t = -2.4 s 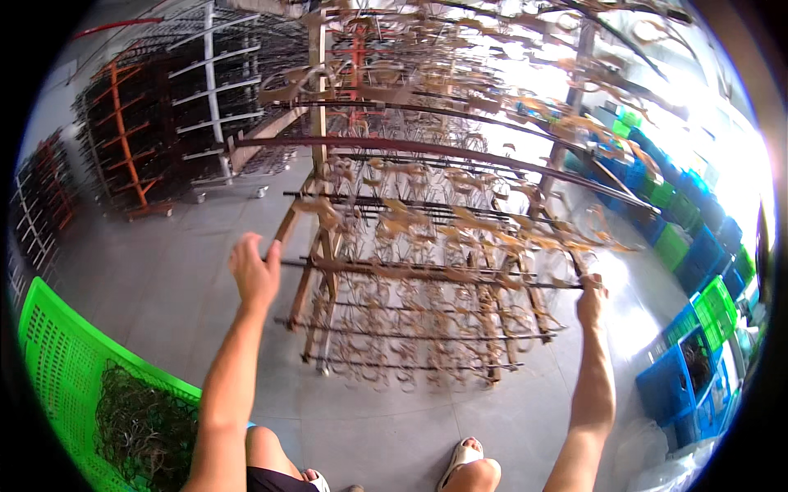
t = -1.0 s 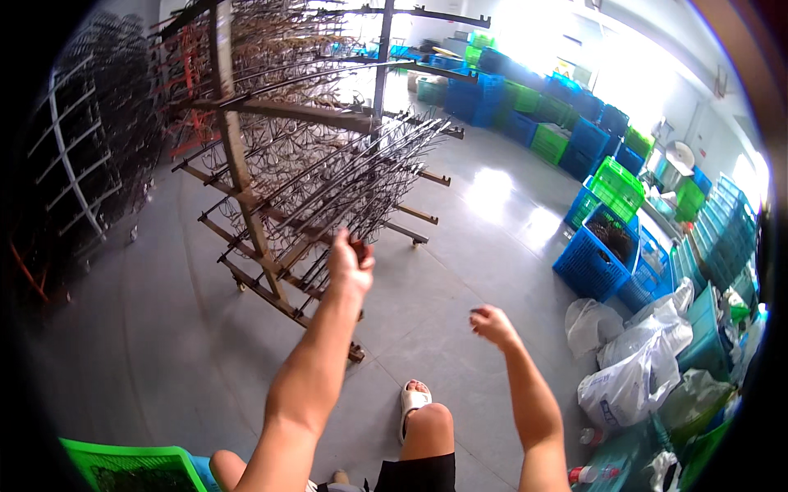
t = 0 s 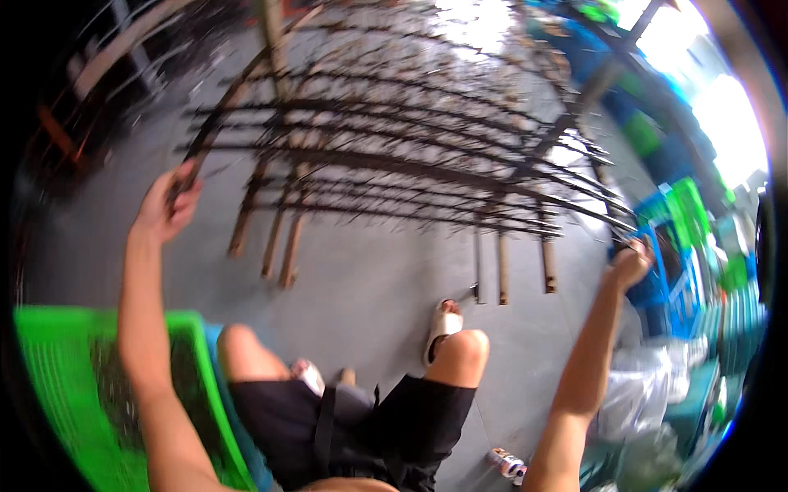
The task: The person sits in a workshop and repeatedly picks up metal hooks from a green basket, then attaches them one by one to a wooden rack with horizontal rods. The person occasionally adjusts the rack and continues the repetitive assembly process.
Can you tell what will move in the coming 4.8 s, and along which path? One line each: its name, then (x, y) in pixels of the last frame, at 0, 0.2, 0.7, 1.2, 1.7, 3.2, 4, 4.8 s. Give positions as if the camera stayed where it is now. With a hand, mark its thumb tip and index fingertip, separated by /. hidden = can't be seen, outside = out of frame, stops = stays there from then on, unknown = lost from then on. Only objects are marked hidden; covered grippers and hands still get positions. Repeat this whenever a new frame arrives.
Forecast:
wheeled wooden rack: (412, 148) (370, 157) (330, 134) (314, 105) stops
bundle of black hooked rods: (412, 133) (412, 133) (412, 133) (412, 133) (389, 175) (536, 356) (514, 359) (504, 339)
left hand: (183, 161)/(192, 183) (152, 217)/(165, 242) (142, 312)/(161, 335) (144, 386)/(155, 365) (127, 276)/(143, 251) (454, 335)/(474, 273) (501, 296)/(498, 295) (348, 299)/(351, 302)
right hand: (637, 241)/(641, 235) (624, 216)/(624, 208) (617, 204)/(617, 189) (589, 236)/(582, 228) (578, 152)/(553, 134) (615, 418)/(614, 400) (524, 438)/(522, 436) (496, 270)/(486, 262)

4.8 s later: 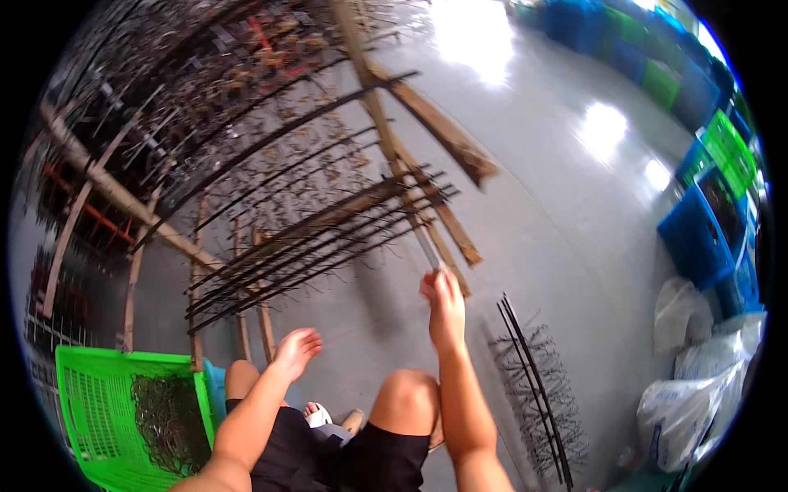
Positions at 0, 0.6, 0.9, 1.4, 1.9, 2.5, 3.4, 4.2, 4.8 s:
bundle of black hooked rods: (320, 252) (291, 278) (293, 284) (307, 264) (308, 311) (341, 325) (340, 298) stops
single black hooked rod: (308, 224) (308, 224) (308, 224) (308, 224) (308, 224) (308, 224) (308, 224) (327, 316) (341, 314)
left hand: (306, 329)/(313, 333) (193, 324)/(205, 307) (192, 325)/(200, 312) (197, 310)/(203, 305) (202, 340)/(206, 330) (251, 338)/(255, 337) (227, 358)/(236, 358) (196, 345)/(199, 337) (229, 348)/(234, 349)
right hand: (443, 281)/(438, 274) (458, 198)/(438, 194) (463, 201)/(448, 194) (466, 187)/(455, 183) (534, 216)/(518, 208) (471, 283)/(460, 276) (431, 249)/(428, 251) (458, 247)/(448, 251) (486, 239)/(477, 248)

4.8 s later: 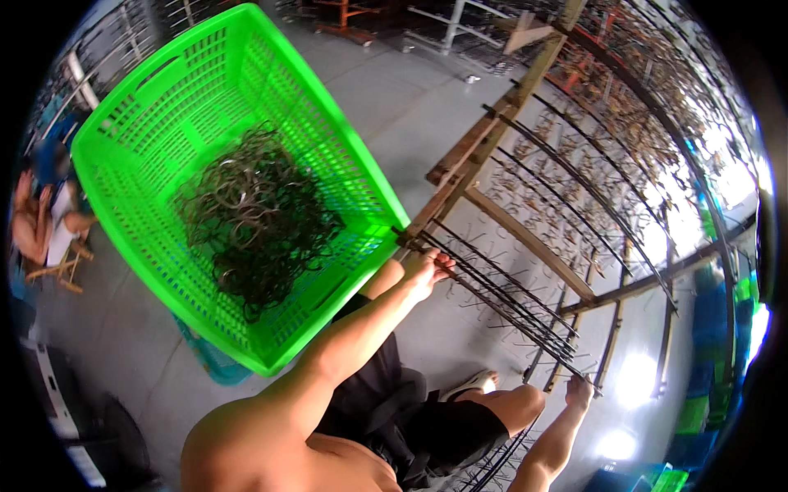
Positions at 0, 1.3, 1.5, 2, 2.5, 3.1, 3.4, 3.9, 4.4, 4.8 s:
single black hooked rod: (495, 310) (491, 328) stops
tan eyeglass frame: hidden (259, 239) (328, 273) (528, 321) (598, 374) (599, 371) (599, 373) (598, 369) (594, 369) (601, 374)
tan eyeglass frame: hidden (254, 235) (298, 253) (356, 257) (336, 240) (440, 301) (461, 320) (477, 331) (499, 343) (515, 356)
left hand: (434, 246)/(439, 253) (263, 251)/(258, 253) (296, 281)/(303, 280) (342, 279)/(341, 252) (328, 264)/(323, 252) (435, 328)/(439, 311) (454, 347)/(461, 329) (469, 355)/(473, 340) (488, 354)/(491, 345) (512, 362)/(511, 353)
right hand: (589, 374)/(580, 372) (536, 377)/(537, 371) (367, 313)/(366, 308) (528, 352)/(525, 346) (597, 393)/(597, 388) (598, 390)/(595, 386) (598, 391)/(595, 387) (599, 382)/(596, 377) (595, 381)/(595, 376) (602, 390)/(608, 394)

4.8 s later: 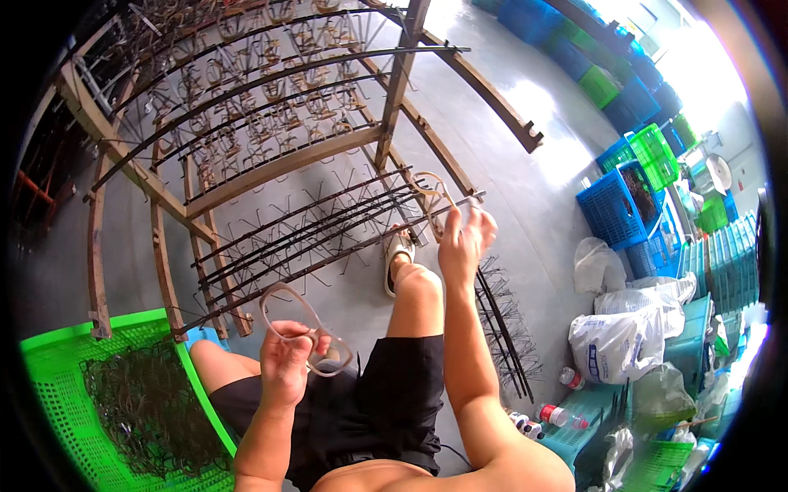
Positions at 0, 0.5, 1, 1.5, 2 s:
tan eyeglass frame: (305, 330) (411, 208) (392, 214) (395, 220) (386, 220)
left hand: (304, 343)/(302, 328) (153, 355)/(149, 351) (162, 364)/(153, 367) (159, 379)/(158, 373) (149, 386)/(150, 376)
right hand: (458, 212)/(473, 204) (428, 223)/(423, 213) (412, 225)/(400, 226) (415, 224)/(405, 220) (405, 226)/(402, 214)

